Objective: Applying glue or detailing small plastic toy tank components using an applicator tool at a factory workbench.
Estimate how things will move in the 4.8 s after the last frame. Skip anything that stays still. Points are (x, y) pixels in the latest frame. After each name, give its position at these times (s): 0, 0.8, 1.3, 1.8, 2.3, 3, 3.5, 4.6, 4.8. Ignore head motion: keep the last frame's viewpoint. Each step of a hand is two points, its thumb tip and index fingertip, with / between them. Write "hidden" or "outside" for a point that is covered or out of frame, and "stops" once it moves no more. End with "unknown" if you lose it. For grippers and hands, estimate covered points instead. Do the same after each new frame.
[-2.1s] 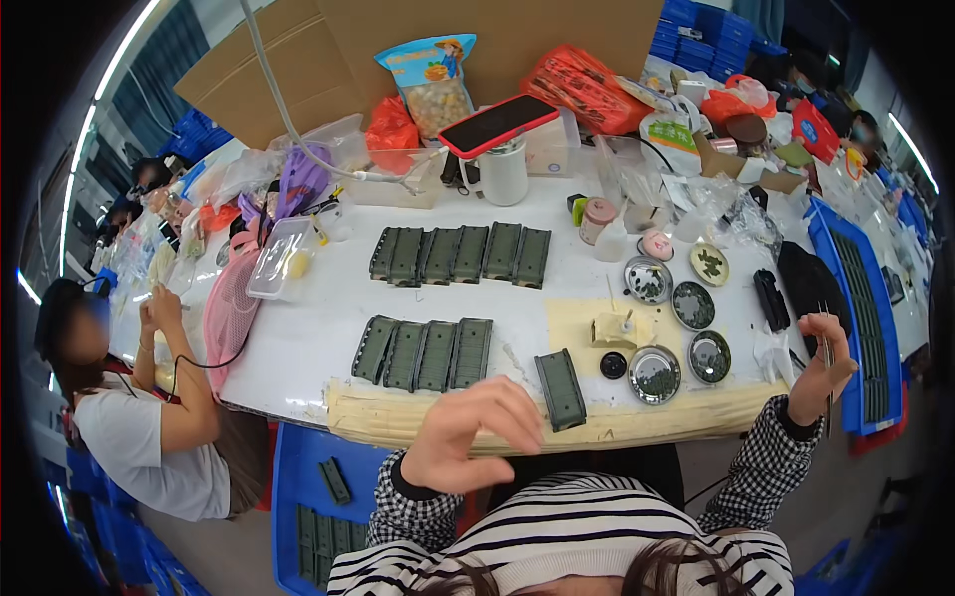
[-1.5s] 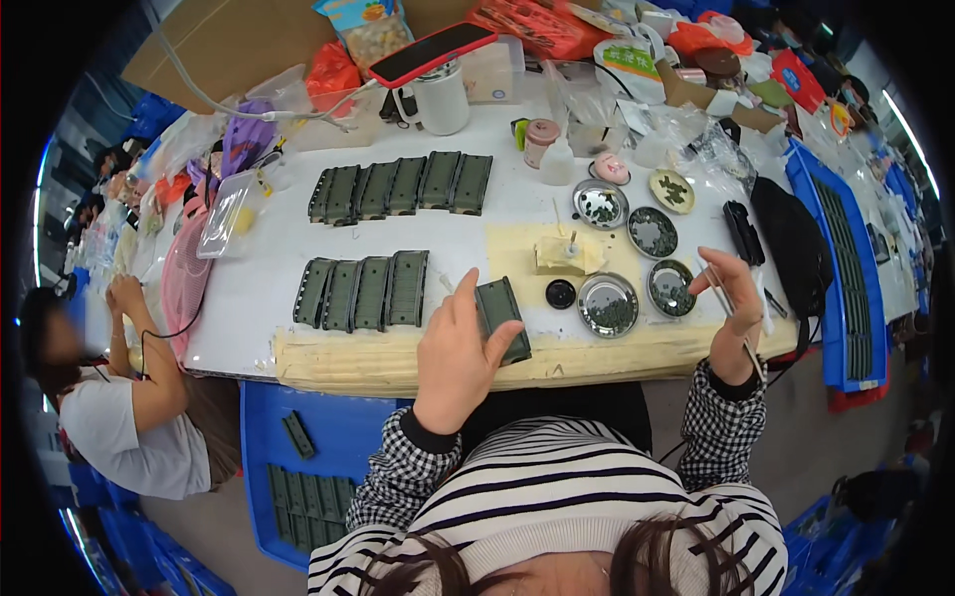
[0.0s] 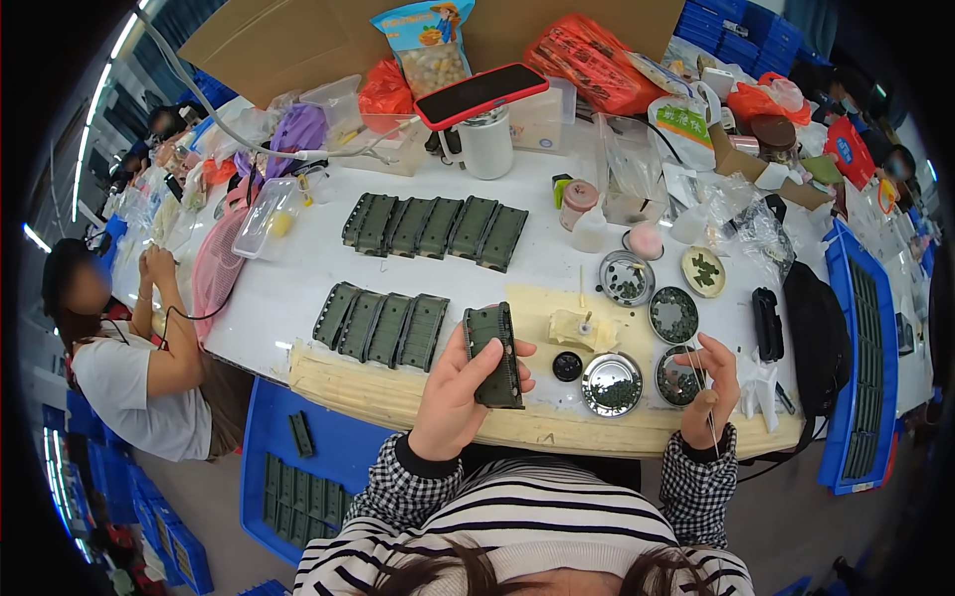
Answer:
green camouflage toy tank hull: (492, 355) (521, 380) (519, 379) (525, 380) (537, 394) (541, 401) (542, 404) (488, 377) (485, 374)
metal tweezers: (704, 396) (678, 396) (656, 385) (654, 384) (616, 368) (613, 395) (613, 396) (626, 374) (626, 374)
left hand: (491, 343)/(503, 324) (520, 369)/(533, 349) (520, 367)/(520, 336) (518, 363)/(532, 375) (535, 371)/(543, 396) (529, 364)/(534, 397) (529, 363)/(534, 398) (493, 375)/(490, 334) (489, 369)/(489, 332)
right hand: (710, 394)/(704, 334) (644, 389)/(643, 376) (628, 379)/(627, 375) (622, 373)/(605, 377) (582, 367)/(560, 374) (569, 397)/(558, 383) (570, 397)/(557, 383) (594, 364)/(585, 360) (594, 363)/(585, 360)

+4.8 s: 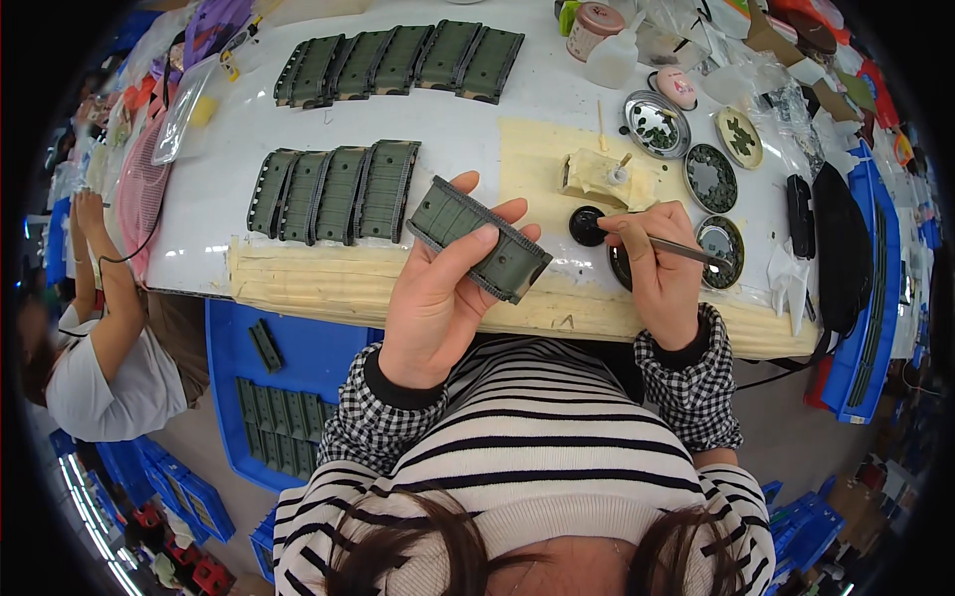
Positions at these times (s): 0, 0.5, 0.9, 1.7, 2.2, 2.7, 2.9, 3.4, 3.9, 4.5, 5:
green camouflage toy tank hull: (477, 240) (484, 230) (498, 227) (497, 225) (493, 224) (493, 223) (494, 222) (502, 222) (501, 223) (508, 224) (509, 227)
metal tweezers: (664, 244) (696, 303) (649, 311) (645, 302) (644, 302) (644, 300) (645, 300) (646, 305) (648, 321) (640, 332) (641, 334)
left hand: (485, 233)/(480, 182) (486, 220)/(487, 184) (500, 213)/(506, 185) (498, 210)/(505, 185) (502, 212)/(501, 184) (500, 207)/(502, 185) (503, 206)/(508, 183) (504, 205)/(514, 186) (503, 209)/(507, 184) (503, 211)/(509, 176) (507, 213)/(517, 179)
right hand: (622, 226)/(610, 222) (640, 274)/(610, 262) (592, 298)/(568, 275) (588, 291)/(566, 271) (586, 286)/(567, 270) (587, 285)/(566, 267) (588, 287)/(565, 266) (596, 289)/(576, 265) (592, 297)/(570, 271) (588, 324)/(570, 281) (588, 318)/(568, 288)

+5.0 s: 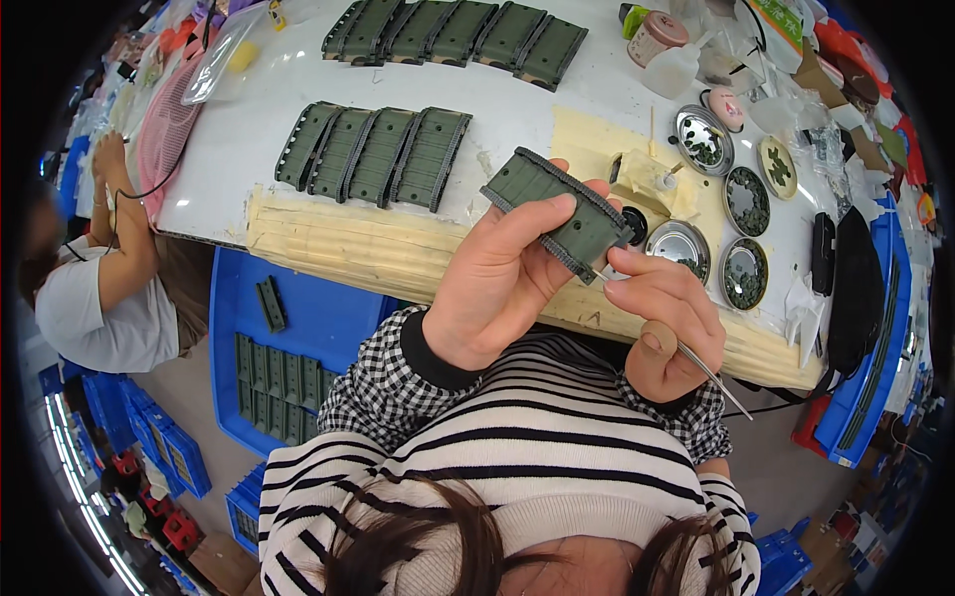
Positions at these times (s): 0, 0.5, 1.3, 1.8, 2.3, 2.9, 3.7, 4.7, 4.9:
green camouflage toy tank hull: (557, 213) (540, 172) (535, 131) (622, 313) (576, 291) (569, 257) (612, 251) (606, 264) (604, 271)
metal tweezers: (673, 340) (736, 337) (713, 349) (726, 337) (769, 221) (739, 215) (646, 362) (687, 337) (679, 334)
left hand: (560, 199)/(570, 168) (508, 145)/(567, 137) (463, 105)/(550, 108) (474, 302)/(609, 211) (572, 334)/(598, 244) (579, 290)/(577, 200) (614, 254)/(616, 276) (596, 287)/(604, 199) (595, 296)/(610, 215)
right hand: (622, 317)/(611, 283) (760, 368)/(696, 279) (721, 352)/(663, 293) (606, 362)/(722, 318) (775, 219)/(772, 201) (737, 202)/(738, 194) (643, 301)/(650, 265) (669, 255)/(688, 234) (671, 263)/(684, 237)

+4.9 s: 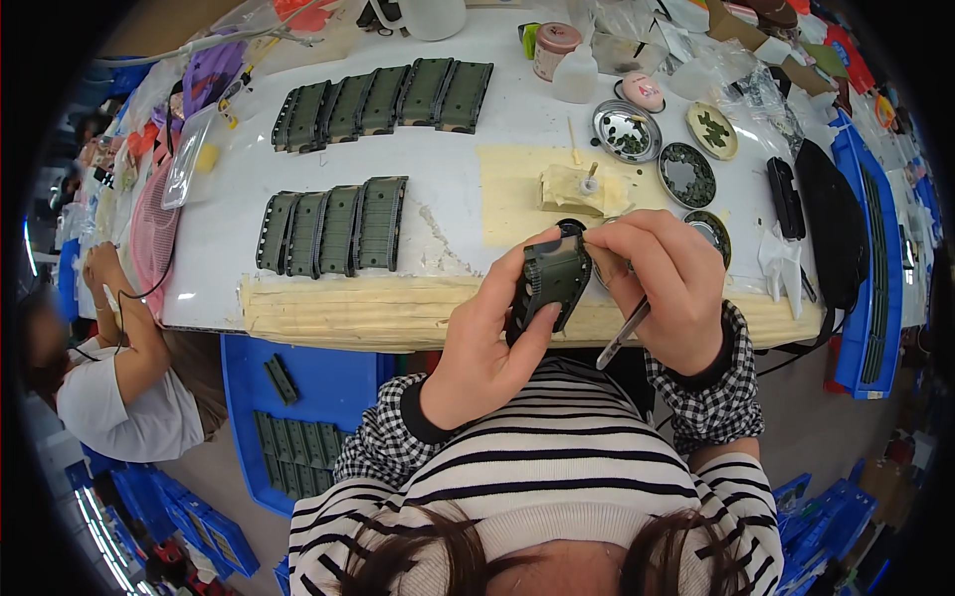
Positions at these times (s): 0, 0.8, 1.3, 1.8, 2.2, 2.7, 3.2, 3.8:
green camouflage toy tank hull: (549, 286) (555, 289) (531, 279) (538, 299) (538, 293) (512, 286) (526, 303) (465, 287)
metal tweezers: (628, 325) (645, 349) (727, 272) (722, 250) (690, 288) (610, 366) (611, 335) (717, 311)
left hand: (547, 311)/(540, 234) (552, 319)/(548, 243) (539, 299)/(533, 226) (539, 310)/(502, 218) (532, 289)/(561, 288) (521, 289)/(509, 224) (536, 323)/(523, 232) (469, 294)/(447, 223)
right hand: (605, 260)/(606, 233) (602, 282)/(599, 244) (725, 268)/(720, 246) (715, 246)/(715, 233) (570, 313)/(569, 291) (565, 297)/(564, 275) (559, 274)/(557, 253) (665, 262)/(668, 245)

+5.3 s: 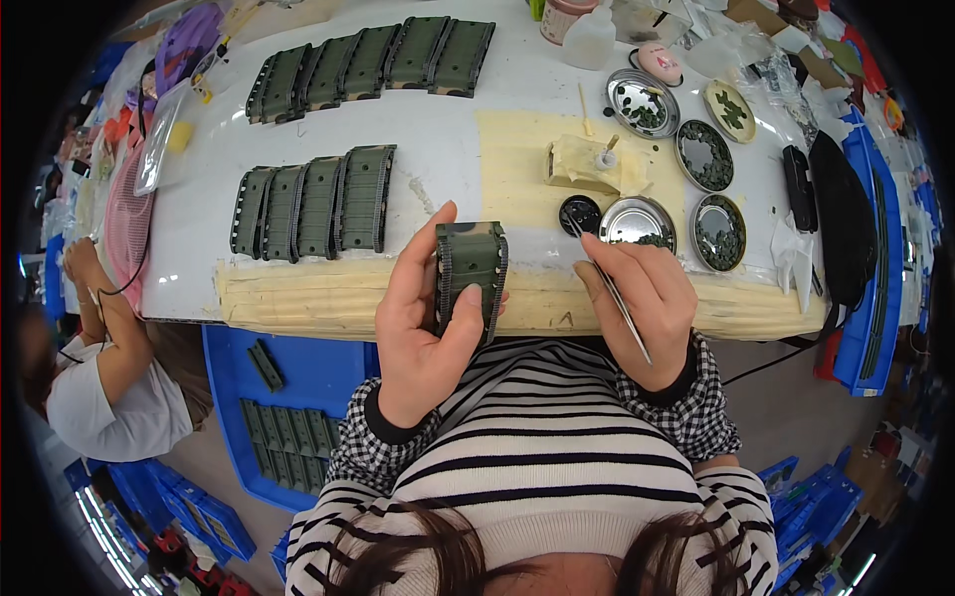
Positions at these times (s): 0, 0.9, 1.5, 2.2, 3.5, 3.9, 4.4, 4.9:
green camouflage toy tank hull: (470, 280) (471, 281) (472, 282) (465, 259) (497, 251) (500, 251) (509, 263) (511, 266)
metal tweezers: (610, 291) (607, 296) (602, 291) (660, 277) (638, 293) (651, 294) (649, 280) (647, 266)
tiny green plastic part: hidden hidden hidden (572, 231) (539, 276) (540, 292) (546, 311) (546, 315)
right hand: (588, 269)/(597, 241) (582, 269)/(588, 241) (581, 274)/(582, 239) (635, 266)/(620, 241) (622, 294)/(593, 275) (632, 300)/(610, 276) unknown

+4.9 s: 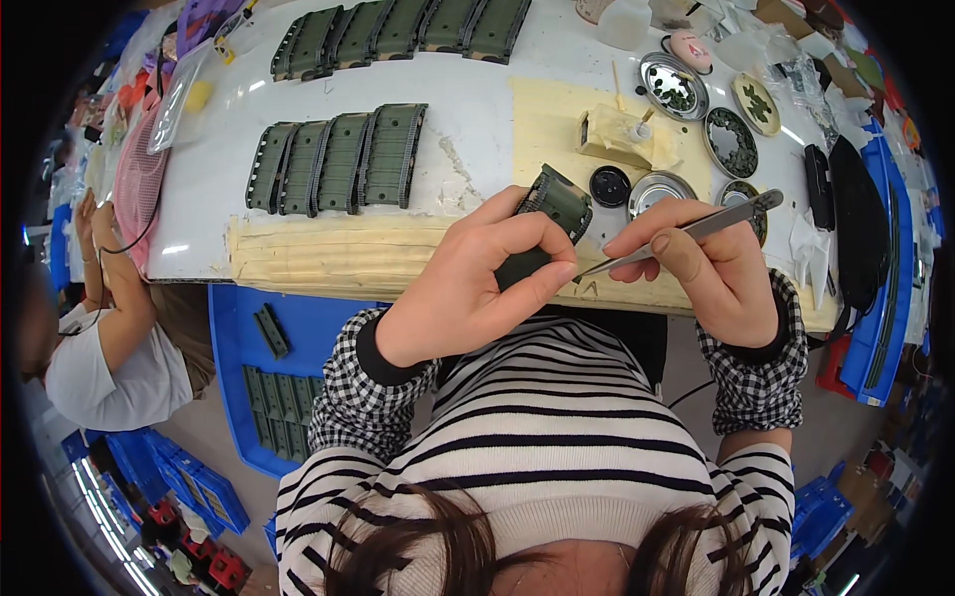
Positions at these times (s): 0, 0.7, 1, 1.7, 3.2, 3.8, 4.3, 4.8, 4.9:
green camouflage toy tank hull: (542, 228) (561, 253) (565, 257) (564, 256) (566, 247) (575, 250) (575, 250) (581, 245) (581, 243)
metal tweezers: (680, 234) (698, 259) (684, 275) (676, 280) (702, 268) (664, 268) (661, 266) (661, 250) (675, 253)
left hand: (559, 274)/(551, 269) (555, 260)/(533, 147) (561, 268)/(542, 152) (567, 274)/(532, 152) (564, 267)/(517, 142) (569, 278)/(536, 148) stops
right hand: (653, 234)/(621, 251) (675, 269)/(640, 222) (646, 291)/(621, 233) (639, 300)/(612, 242) (651, 274)/(655, 244) (595, 255)/(617, 241) (596, 253)/(615, 237) (600, 249)/(619, 227) (613, 257)/(640, 222)

